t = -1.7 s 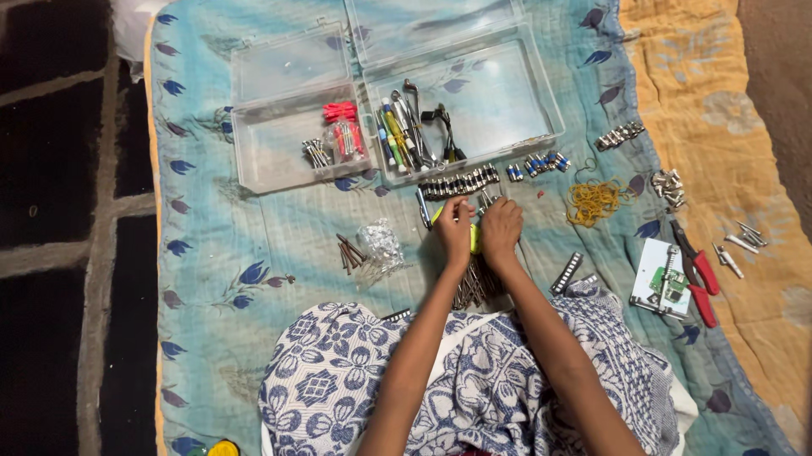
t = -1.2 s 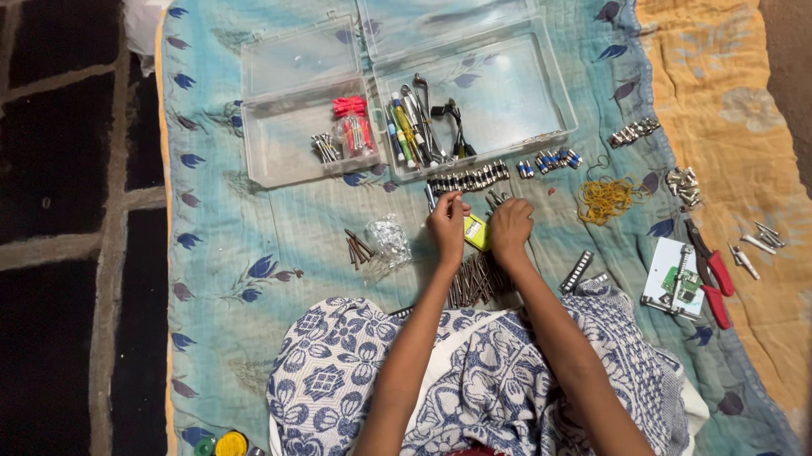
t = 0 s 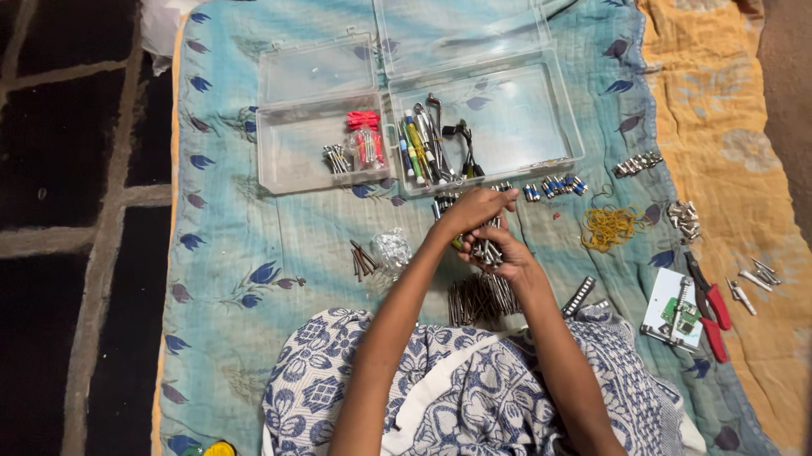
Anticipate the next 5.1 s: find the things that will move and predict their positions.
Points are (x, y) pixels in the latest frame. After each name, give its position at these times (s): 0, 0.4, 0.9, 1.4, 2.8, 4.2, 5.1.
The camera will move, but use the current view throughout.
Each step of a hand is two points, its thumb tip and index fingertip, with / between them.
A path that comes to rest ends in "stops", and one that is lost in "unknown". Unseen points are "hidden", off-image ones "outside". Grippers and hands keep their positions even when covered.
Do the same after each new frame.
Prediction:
bunch of long silver screws: (486, 247) (490, 247) (489, 253) (507, 234) (496, 265) (507, 284) (477, 279)
left hand: (515, 192)/(511, 212) (502, 186)/(513, 213) (511, 204)/(511, 230) (464, 228)/(491, 231) (468, 242)/(489, 243) (482, 267)/(497, 267) (470, 254)/(483, 257)
right hand: (477, 232)/(474, 227) (478, 236)/(480, 237) (480, 234)/(478, 235) (497, 223)/(508, 214) (468, 271)/(486, 261) (498, 278)/(503, 270) (488, 268)/(481, 269)

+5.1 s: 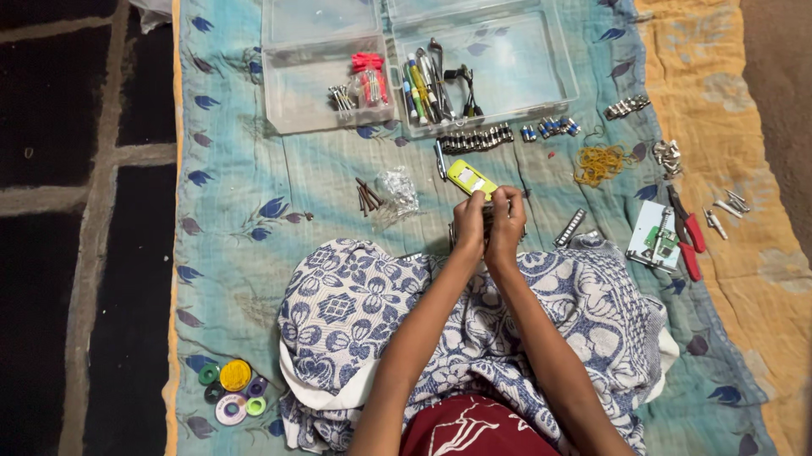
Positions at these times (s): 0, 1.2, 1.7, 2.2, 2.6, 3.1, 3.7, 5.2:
bunch of long silver screws: (488, 213) (494, 216) (517, 205) (547, 204) (551, 206) (542, 203) (530, 201) (516, 204)
yellow rubber band: hidden hidden hidden (610, 176) (592, 176) (562, 186) (539, 188) (533, 203)
left hand: (480, 194)/(490, 198) (489, 199)/(497, 206) (514, 187)/(518, 198) (551, 184)/(547, 195) (557, 179)/(554, 189) (536, 182)/(538, 189) (525, 181)/(531, 187) (498, 185)/(503, 191)
right hand: (502, 193)/(494, 197) (486, 215)/(494, 207) (536, 204)/(539, 170) (611, 175)/(616, 172) (599, 174)/(596, 177) (570, 175)/(567, 178) (548, 181)/(550, 179) (554, 196)/(546, 200)

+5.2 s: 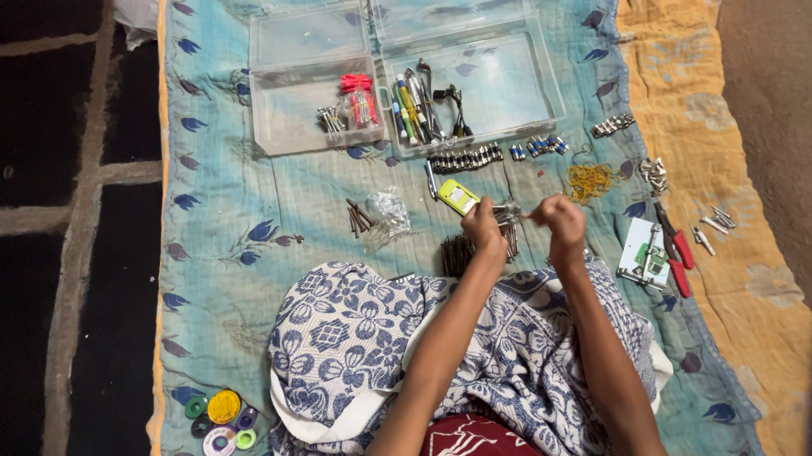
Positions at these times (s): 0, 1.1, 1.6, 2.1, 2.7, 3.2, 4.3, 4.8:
bunch of long silver screws: (505, 215) (495, 217) (492, 215) (495, 217) (473, 209) (456, 205) (463, 236) (475, 259)
yellow rubber band: (521, 217) (500, 228) (497, 226) (508, 221) (462, 239) (457, 213) hidden hidden
left hand: (486, 197)/(492, 202) (479, 199)/(490, 206) (481, 193)/(484, 204) (485, 194)/(489, 206) (463, 190)/(472, 198) (440, 194)/(446, 204) (462, 222)/(459, 232) (473, 236)/(478, 243)
right hand: (543, 211)/(535, 214) (514, 263)/(504, 241) (516, 248)/(508, 237) (533, 241)/(531, 234) (481, 289)/(467, 272) (526, 256)/(525, 212) (464, 227)/(467, 217) (499, 196)/(478, 215)

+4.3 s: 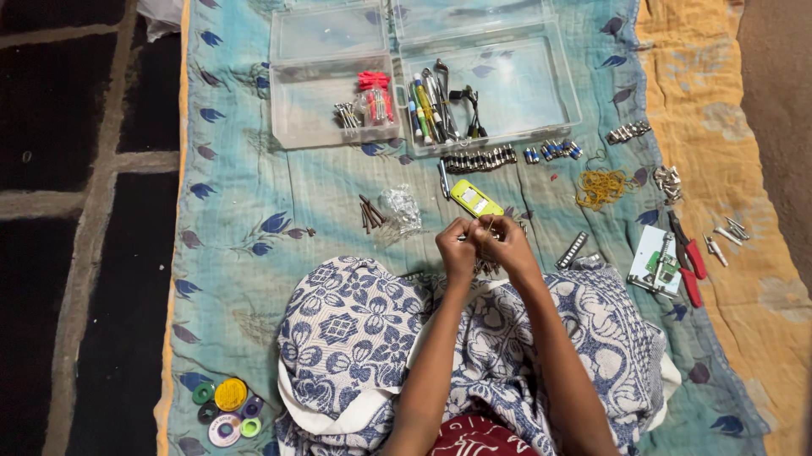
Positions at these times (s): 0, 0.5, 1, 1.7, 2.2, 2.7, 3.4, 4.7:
bunch of long silver screws: (477, 241) (488, 264) (476, 263) (480, 239) (435, 238) (457, 236) (458, 243) (487, 243)
yellow rubber band: hidden hidden hidden (482, 243) (438, 243) (457, 243) (462, 245) hidden
left hand: (477, 226)/(474, 236) (487, 240)/(491, 248) (472, 239)/(476, 247) (467, 221)/(476, 233) (425, 220)/(435, 232) (451, 219)/(459, 228) (454, 227)/(460, 234) (459, 214)/(474, 199)
right hand: (478, 232)/(481, 222) (515, 201)/(493, 220) (543, 215)/(542, 229) (500, 246)/(498, 222) (582, 214)/(588, 200) (462, 249)/(473, 213) (481, 252)/(476, 245) (497, 222)/(490, 211)

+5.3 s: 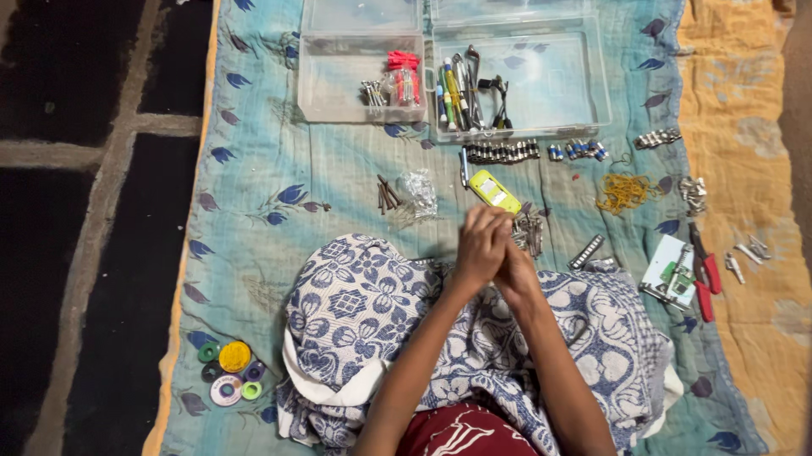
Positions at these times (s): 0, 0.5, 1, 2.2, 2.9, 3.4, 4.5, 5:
bunch of long silver screws: (493, 247) (488, 252) (460, 218) (377, 64) (373, 72) (383, 64) stops
left hand: (510, 224)/(515, 215) (491, 226)/(500, 220) (460, 213)/(458, 201) (387, 91)/(381, 96) (378, 97)/(376, 94) (376, 90)/(377, 84) (526, 338)/(523, 335) (555, 432)/(545, 445)
right hand: (504, 234)/(492, 233) (495, 233)/(488, 234) (466, 218)/(464, 217) (392, 68)/(380, 58) (398, 86)/(383, 72) (583, 169)/(581, 157) (520, 229)/(535, 235) (514, 227)/(528, 231)

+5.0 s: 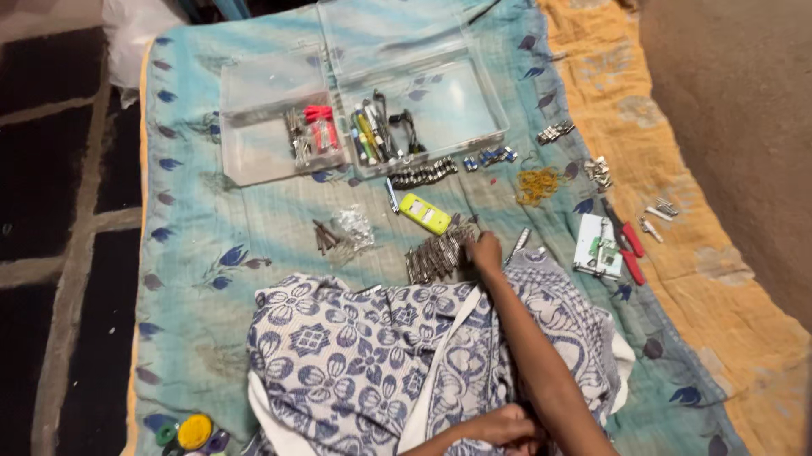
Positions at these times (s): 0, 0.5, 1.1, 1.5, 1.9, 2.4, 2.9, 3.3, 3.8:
bunch of black and silver fuses: (441, 168) (441, 168) (441, 168) (441, 168) (441, 168) (456, 190) stops
left hand: (539, 435)/(532, 452) (513, 424)/(514, 434) (504, 329)/(509, 325) (445, 208)/(445, 212) (433, 207)/(437, 210) (434, 209)/(438, 211) (436, 211)/(440, 213) (439, 213)/(443, 216) (433, 211)/(438, 212)
right hand: (467, 238)/(482, 240) (487, 229)/(511, 231) (505, 215)/(517, 207) (472, 191)/(469, 175) (462, 186)/(470, 175) (453, 198)/(470, 180) (451, 197)/(465, 181) (448, 193)/(460, 177) (456, 201)/(461, 182)

